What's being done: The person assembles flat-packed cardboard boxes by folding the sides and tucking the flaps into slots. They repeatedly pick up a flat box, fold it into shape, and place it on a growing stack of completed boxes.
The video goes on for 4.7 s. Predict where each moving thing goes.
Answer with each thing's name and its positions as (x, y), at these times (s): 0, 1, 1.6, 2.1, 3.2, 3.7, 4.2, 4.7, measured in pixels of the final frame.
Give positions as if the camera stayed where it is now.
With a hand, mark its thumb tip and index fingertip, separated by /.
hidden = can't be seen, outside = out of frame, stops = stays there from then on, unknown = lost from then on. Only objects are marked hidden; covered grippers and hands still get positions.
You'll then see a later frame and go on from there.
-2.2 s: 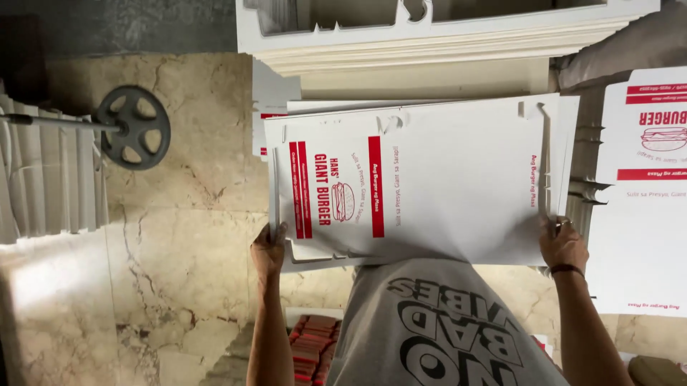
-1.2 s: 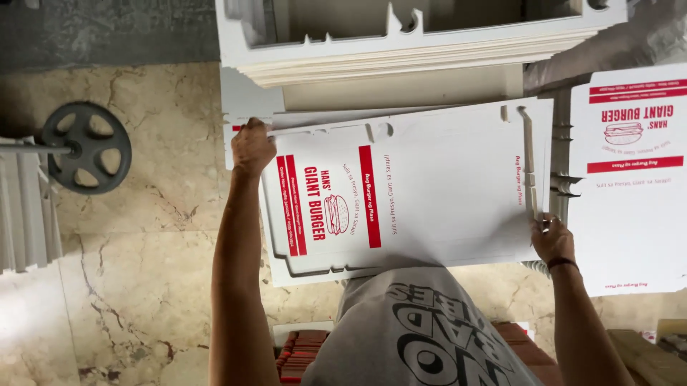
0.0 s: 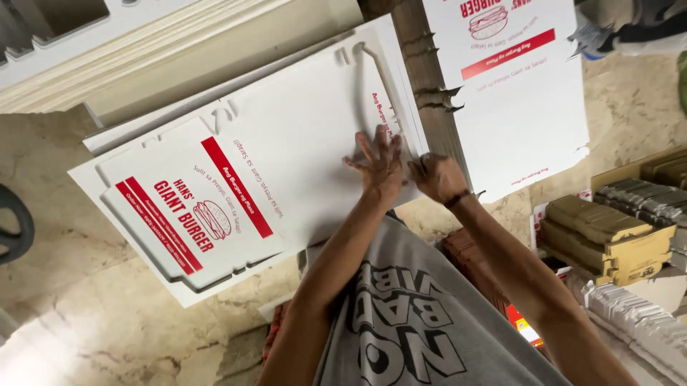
die-cut Giant Burger box blanks: (263, 174) (260, 174) (272, 173) (265, 172) (271, 171) (279, 177) (277, 171) (272, 175)
white cardboard offcut frame: (263, 176) (258, 176) (273, 175) (265, 174) (274, 175) (285, 180) (280, 175) (271, 183)
left hand: (395, 177)/(398, 140) (394, 203)/(395, 159) (392, 197)/(394, 160) (383, 193)/(399, 157) (339, 210)/(347, 181) (314, 233)/(310, 188) (302, 236)/(305, 192) (288, 240)/(301, 195)
right hand: (410, 166)/(425, 174) (403, 201)/(407, 215) (415, 192)/(410, 212) (408, 190)/(401, 214) (420, 209)/(412, 215) (305, 249)/(312, 262) (315, 238)/(313, 252) (293, 246)/(301, 275)

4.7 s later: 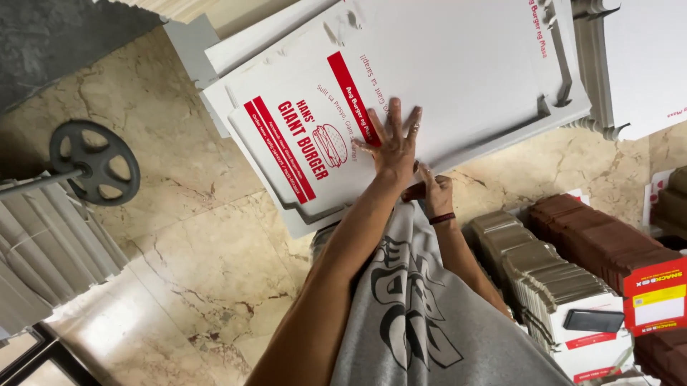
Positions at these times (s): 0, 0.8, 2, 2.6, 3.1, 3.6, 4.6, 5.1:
die-cut Giant Burger box blanks: (392, 86) (391, 83) (394, 104) (391, 104) (391, 105) (395, 105) (402, 83) (402, 83)
white cardboard offcut frame: (394, 91) (388, 90) (396, 106) (392, 104) (391, 104) (398, 103) (441, 82) (407, 134)
left hand: (398, 167)/(419, 113) (392, 159)/(411, 119) (241, 97)/(234, 82) (240, 91)/(229, 80) (253, 94)/(219, 68) (286, 192)/(290, 199) (228, 194)/(228, 196) (260, 190)/(244, 186)
right hand: (412, 165)/(420, 197) (395, 169)/(406, 184) (564, 91)/(581, 83) (565, 102)/(572, 100) (568, 100)/(578, 96) (555, 23)/(571, 47) outside unknown

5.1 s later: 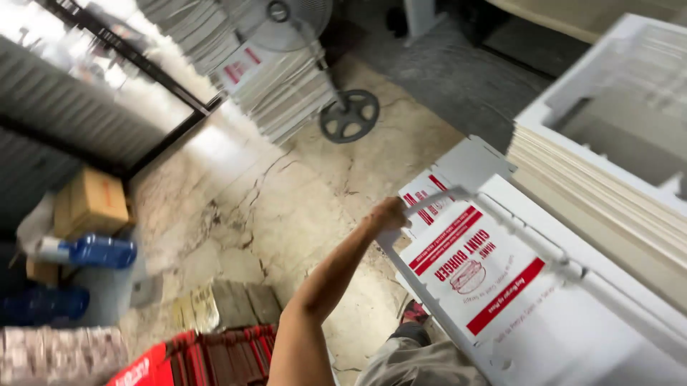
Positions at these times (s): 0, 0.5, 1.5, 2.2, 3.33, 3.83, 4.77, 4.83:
die-cut Giant Burger box blanks: (547, 316) (547, 316) (547, 316) (547, 316) (547, 316) (522, 313) outside outside
white cardboard offcut frame: (515, 322) (541, 308) outside outside outside stops
left hand: (410, 224)/(406, 212) (391, 176)/(397, 166) (571, 2)/outside (559, 89)/(535, 89) (465, 212)/(448, 180) (423, 220)/(430, 210) outside outside

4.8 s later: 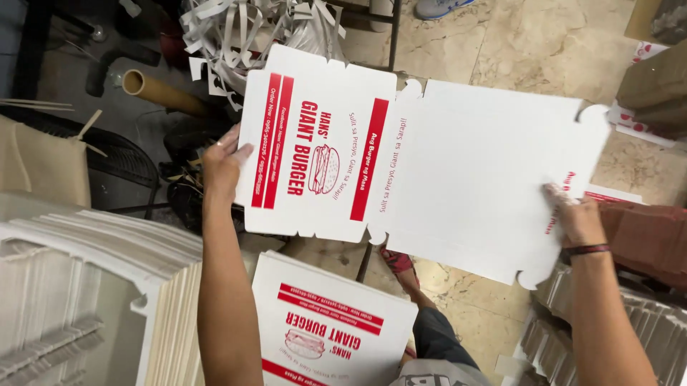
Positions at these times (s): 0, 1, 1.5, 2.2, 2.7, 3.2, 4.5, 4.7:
die-cut Giant Burger box blanks: (419, 172) (407, 160) (393, 161) stops
rectangular printed Giant Burger cardboard sheets: (327, 348) (327, 348) outside outside outside outside outside outside
left hand: (251, 147)/(244, 127) (289, 163)/(268, 143) outside outside outside outside outside outside
right hand: (544, 188)/(544, 188) (509, 174)/(523, 178) (383, 303)/(387, 283) (377, 304)/(393, 299) (375, 311)/(382, 278) (371, 335)/(378, 314) (371, 362)/(368, 355) outside/(270, 363)

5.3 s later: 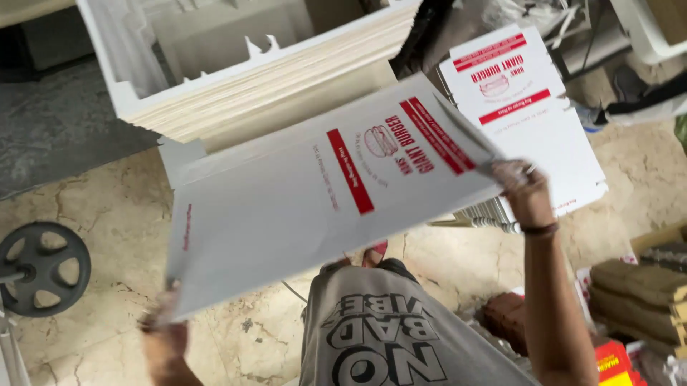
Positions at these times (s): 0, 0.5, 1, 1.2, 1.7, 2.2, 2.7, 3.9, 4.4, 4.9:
rectangular printed Giant Burger cardboard sheets: (327, 193) (327, 206) (338, 199) (345, 197) (334, 201) (327, 203) (327, 201) (331, 204) (338, 188) (338, 191)
left hand: (186, 296)/(174, 284) (287, 261)/(250, 254) (438, 217)/(415, 171) (430, 216)/(415, 172) (408, 168)/(397, 134) (397, 164)/(395, 127) (395, 177)/(407, 150) (353, 241)/(368, 217) (348, 243)/(378, 230) (355, 241)/(385, 230)
right hand: (495, 169)/(498, 168) (457, 223)/(446, 220) (451, 229)/(452, 248) (450, 223)/(453, 248) (459, 195)/(460, 208) (413, 135)/(432, 149) (424, 118)/(428, 119) (446, 232)/(444, 239) (387, 236)/(389, 247) (370, 251)/(370, 253)

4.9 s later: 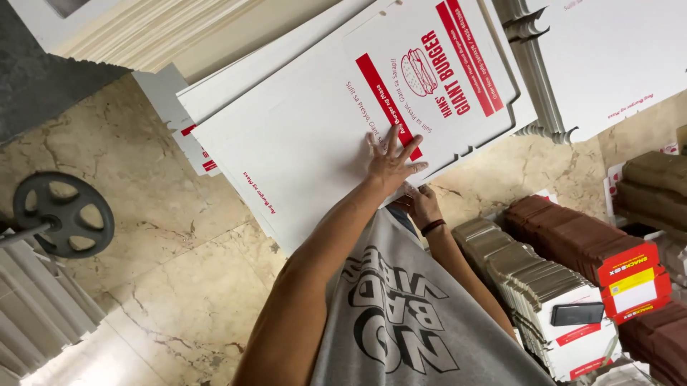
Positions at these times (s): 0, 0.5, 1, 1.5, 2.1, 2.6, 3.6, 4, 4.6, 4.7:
rectangular printed Giant Burger cardboard sheets: (363, 116) (363, 118) (365, 120) (366, 118) (369, 115) (367, 126) (362, 131) (352, 135) stops
left hand: (389, 175)/(422, 160) (405, 175)/(431, 157) (397, 166)/(432, 144) (410, 174)/(435, 153) (400, 165)/(422, 153) (370, 173)/(380, 142) (330, 234)/(343, 238) (299, 245)/(316, 249) stops
right hand: (405, 182)/(404, 184) (409, 190)/(409, 192) (412, 182)/(415, 194) (410, 181)/(412, 191) (406, 178)/(405, 197) (408, 185)/(411, 192) (321, 235)/(333, 223) (316, 243)/(327, 231) stops

